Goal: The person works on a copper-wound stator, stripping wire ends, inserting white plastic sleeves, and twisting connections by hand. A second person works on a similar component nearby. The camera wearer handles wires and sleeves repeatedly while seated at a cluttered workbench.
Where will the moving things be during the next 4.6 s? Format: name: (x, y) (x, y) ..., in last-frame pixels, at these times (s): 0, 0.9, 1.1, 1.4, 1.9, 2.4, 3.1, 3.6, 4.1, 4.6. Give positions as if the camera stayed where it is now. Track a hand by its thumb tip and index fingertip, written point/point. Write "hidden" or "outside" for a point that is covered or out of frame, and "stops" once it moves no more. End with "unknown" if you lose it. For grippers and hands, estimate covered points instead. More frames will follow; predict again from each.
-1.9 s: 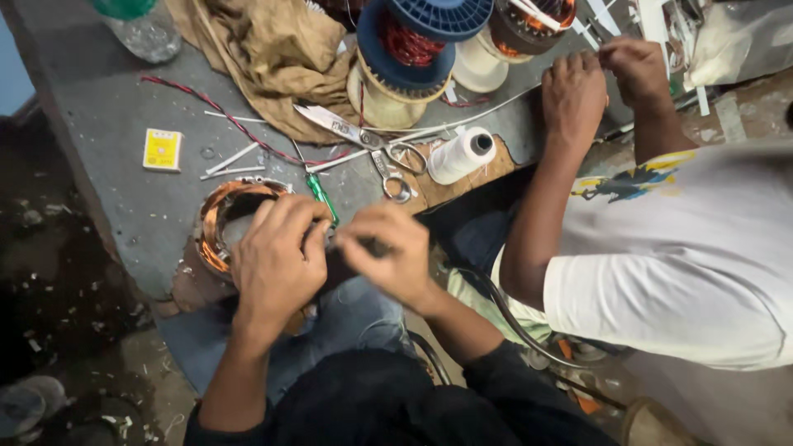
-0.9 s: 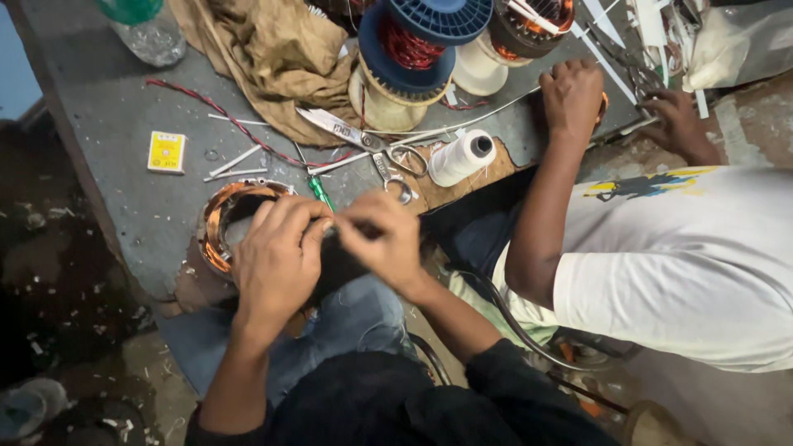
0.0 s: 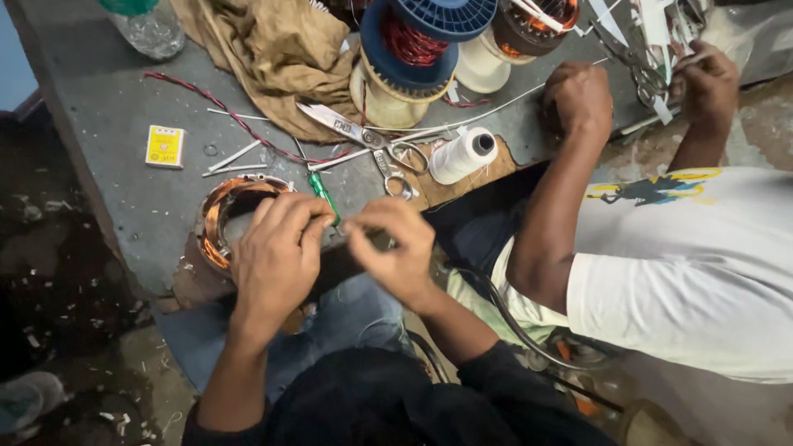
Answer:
metal scissors: (370, 139) (370, 139) (370, 139) (370, 139) (374, 141) (402, 175) (356, 252) (363, 168) (360, 153) (360, 153)
white insulating sleeve: hidden hidden hidden hidden hidden hidden hidden hidden (342, 251) (367, 226)
white insulating sleeve: hidden hidden hidden hidden (293, 194) (293, 194) (293, 194) (293, 194) (293, 194) (357, 229)
left hand: (328, 218)/(324, 211) (334, 221)/(326, 210) (331, 219)/(324, 213) (334, 218)/(325, 214) (330, 228)/(322, 209) (331, 221)/(326, 210) (330, 221)/(330, 212) (332, 220)/(328, 209) (357, 264)/(315, 193) (350, 212)/(343, 188)
right hand: (346, 228)/(351, 218) (346, 227)/(353, 217) (344, 231)/(347, 221) (348, 225)/(356, 215) (399, 181)/(389, 136) (398, 211)/(416, 171) (356, 308)/(346, 233) (355, 208)/(376, 153) (341, 275)/(340, 253) (376, 244)/(375, 237)

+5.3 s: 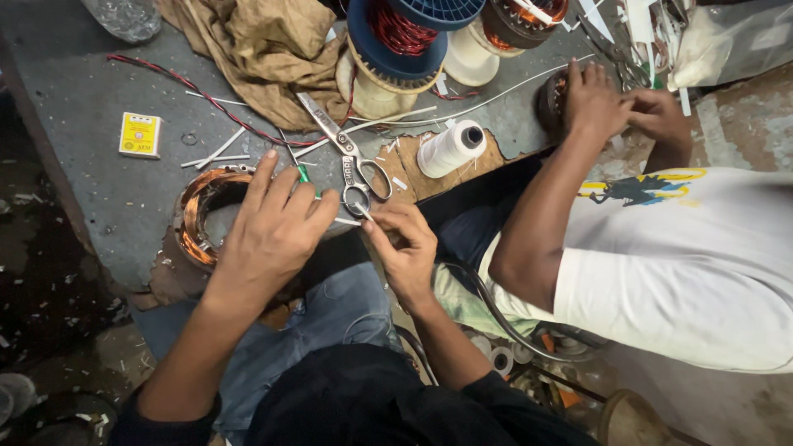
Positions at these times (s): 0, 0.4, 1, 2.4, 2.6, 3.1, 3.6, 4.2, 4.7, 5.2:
red twisted stator lead wire: hidden hidden hidden (327, 279) (325, 280) (298, 287) (197, 370) (119, 348) (104, 351) (81, 342)
white insulating sleeve: (363, 212) (351, 208) (352, 207) (325, 241) (318, 238) (308, 248) (291, 255) (268, 255) (263, 252) (259, 254)
white insulating sleeve: (347, 222) (342, 225) (343, 219) (311, 246) (308, 247) (300, 249) (286, 252) (266, 252) (262, 249) (256, 252)
left hand: (318, 213)/(326, 191) (320, 206)/(325, 188) (318, 210)/(328, 185) (328, 288)/(310, 279) (329, 290)/(309, 278) (308, 287)/(293, 271) (282, 296)/(271, 275) (247, 285)/(241, 264) (241, 279)/(230, 262) (216, 288)/(222, 270)
right hand: (367, 227)/(372, 216) (358, 221)/(362, 206) (361, 219)/(364, 206) (327, 243)/(316, 240) (322, 247)/(313, 239) (318, 241)/(321, 208) (305, 233)/(297, 217) (300, 235)/(280, 221) stops

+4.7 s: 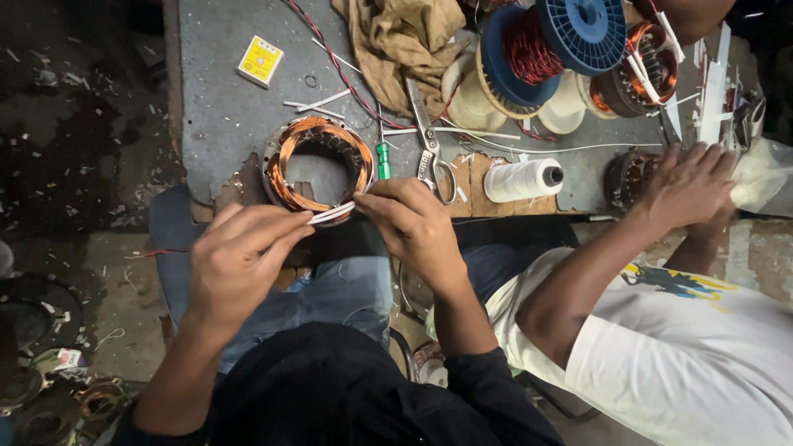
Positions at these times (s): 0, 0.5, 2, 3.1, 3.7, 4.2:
red twisted stator lead wire: (167, 251) (151, 235) (199, 200) (193, 198) (199, 197) (202, 196)
white insulating sleeve: (333, 214) (329, 215) (347, 218) stops
white insulating sleeve: (331, 212) (325, 212) (344, 212) stops
left hand: (305, 232)/(303, 212) (280, 232)/(293, 217) (322, 228)/(325, 211) (326, 223)/(327, 205) (328, 225)/(329, 211) (329, 221)/(326, 213)
right hand: (364, 211)/(360, 195) (365, 212)/(358, 194) (484, 223)/(492, 211) (615, 204)/(624, 201) (612, 207)/(615, 216) (407, 290)/(399, 288)

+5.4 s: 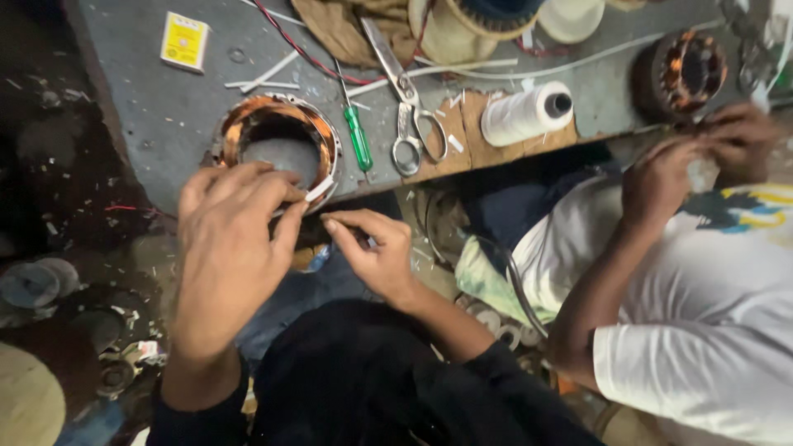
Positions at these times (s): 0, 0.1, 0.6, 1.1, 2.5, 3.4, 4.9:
red twisted stator lead wire: (149, 211) (127, 215) (93, 244) (54, 260) (17, 290) (110, 296) (34, 313)
white insulating sleeve: (322, 193) (321, 193) (319, 194) (316, 194) (312, 193) (315, 187) (303, 202)
white insulating sleeve: (318, 188) (318, 189) (315, 190) (311, 191) hidden hidden (297, 201)
left hand: (303, 205)/(297, 192) (303, 203)/(299, 191) (301, 204)/(299, 191) (302, 199)/(292, 174) (304, 204)/(287, 181) (307, 224)/(315, 194) (274, 207)/(270, 195)
right hand: (333, 224)/(333, 212) (336, 222)/(340, 204) (310, 189)/(310, 176) (317, 221)/(323, 211) (311, 179)/(309, 164) (310, 159)/(312, 144) (323, 200)/(326, 185)

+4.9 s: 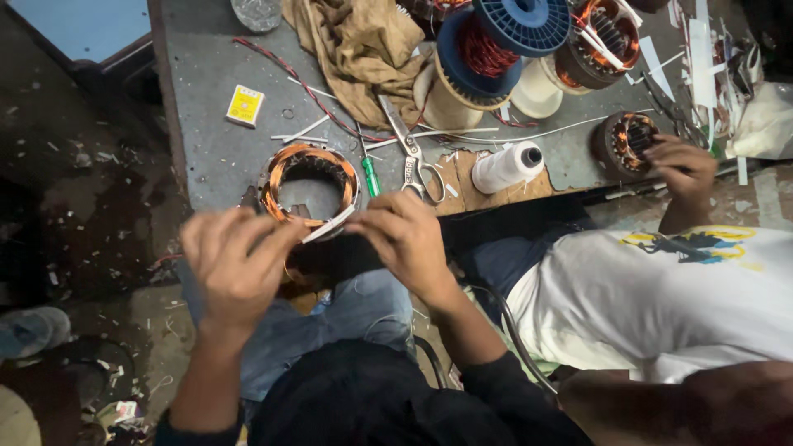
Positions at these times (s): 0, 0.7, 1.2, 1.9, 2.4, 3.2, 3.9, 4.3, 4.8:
metal scissors: (410, 147) (410, 147) (412, 150) (437, 223) (436, 220) (432, 146) stops
red and black twisted wire: (310, 93) (310, 93) (310, 93) (310, 93) (310, 93) (313, 95) (148, 379) (147, 346) (307, 313)
red twisted stator lead wire: (171, 258) (196, 255) (235, 257) stops
pair of short white sleeves: (302, 134) (302, 134) (302, 134) (302, 134) (302, 134) (302, 134) (302, 134) (290, 147) (342, 193)
left hand: (303, 233)/(303, 222) (325, 235)/(320, 223) (335, 240)/(317, 215) (320, 219)/(317, 207) (359, 166)/(355, 141) (228, 230)/(222, 221) outside/(10, 258) outside/(7, 320) (289, 315)/(305, 306)
right hand: (344, 230)/(348, 216) (342, 217)/(347, 206) (415, 199)/(422, 168) (439, 258)/(445, 205) (425, 253)/(436, 201) (358, 134)/(361, 124) (334, 116)/(317, 89) (318, 147)/(310, 133) (414, 190)/(427, 182)

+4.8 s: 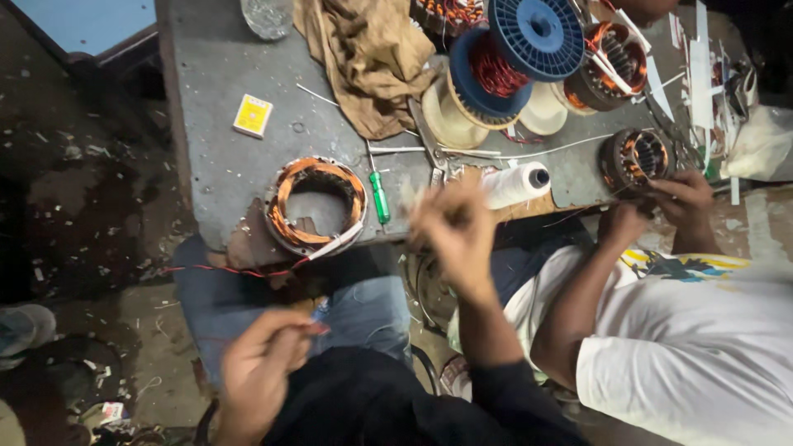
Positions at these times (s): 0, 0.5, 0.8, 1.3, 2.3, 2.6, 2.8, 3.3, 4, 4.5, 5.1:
red and black twisted wire: (310, 328) (390, 296) (393, 296) (385, 287) (390, 304) (387, 299) (379, 295) (381, 295) (373, 292) stops
pair of short white sleeves: (349, 207) (401, 257) (392, 269) (388, 263) (425, 271) (416, 285) (400, 282) (417, 265) (406, 277) (423, 272) (398, 274)
left hand: (291, 328)/(307, 319) (370, 309)/(378, 294) (374, 305)/(380, 296) (371, 293)/(377, 287) (381, 311)/(383, 305) (376, 306)/(379, 293) (376, 304)/(379, 288) (378, 301)/(382, 294) (375, 294)/(374, 286) (372, 296)/(374, 281) (365, 297)/(362, 285)
right hand: (422, 208)/(435, 201) (397, 292)/(396, 284) (392, 303)/(392, 292) (388, 295)/(388, 282) (419, 284)/(420, 262) (403, 297)/(408, 282) (395, 293)/(399, 279) (412, 279)/(409, 267) (393, 290)/(395, 281) (396, 281)/(390, 275) (378, 288)/(374, 281)

